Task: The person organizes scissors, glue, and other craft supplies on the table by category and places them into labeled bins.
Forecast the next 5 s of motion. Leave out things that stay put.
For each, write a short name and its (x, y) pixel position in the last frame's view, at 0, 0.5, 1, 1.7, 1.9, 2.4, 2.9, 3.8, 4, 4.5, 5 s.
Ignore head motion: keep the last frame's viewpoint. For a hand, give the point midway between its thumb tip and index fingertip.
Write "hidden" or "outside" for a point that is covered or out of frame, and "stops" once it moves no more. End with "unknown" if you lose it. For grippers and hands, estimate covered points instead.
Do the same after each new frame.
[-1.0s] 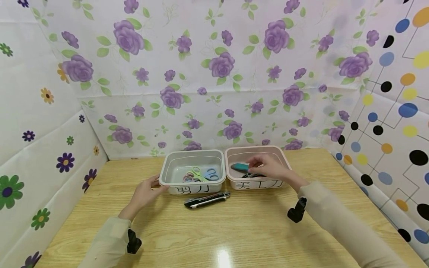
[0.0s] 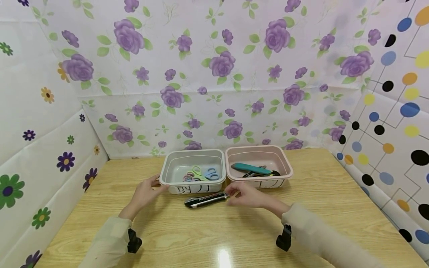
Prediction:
black and white utility knife: (207, 200) (207, 200) (208, 200) (207, 199) (208, 199) (207, 200) (210, 207) (221, 206) (223, 204) (230, 194) (241, 189)
right hand: (223, 196) (219, 196) (218, 195) (217, 198) (216, 198) (215, 200) (218, 204) (230, 200) (233, 198) (238, 189) (249, 183)

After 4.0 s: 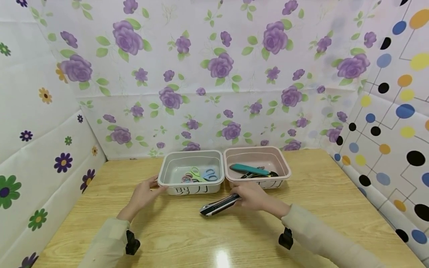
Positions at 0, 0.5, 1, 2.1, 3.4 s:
black and white utility knife: (221, 205) (229, 195) (239, 189) (254, 166) (254, 168)
right hand: (231, 199) (236, 190) (247, 184) (261, 165) (259, 166)

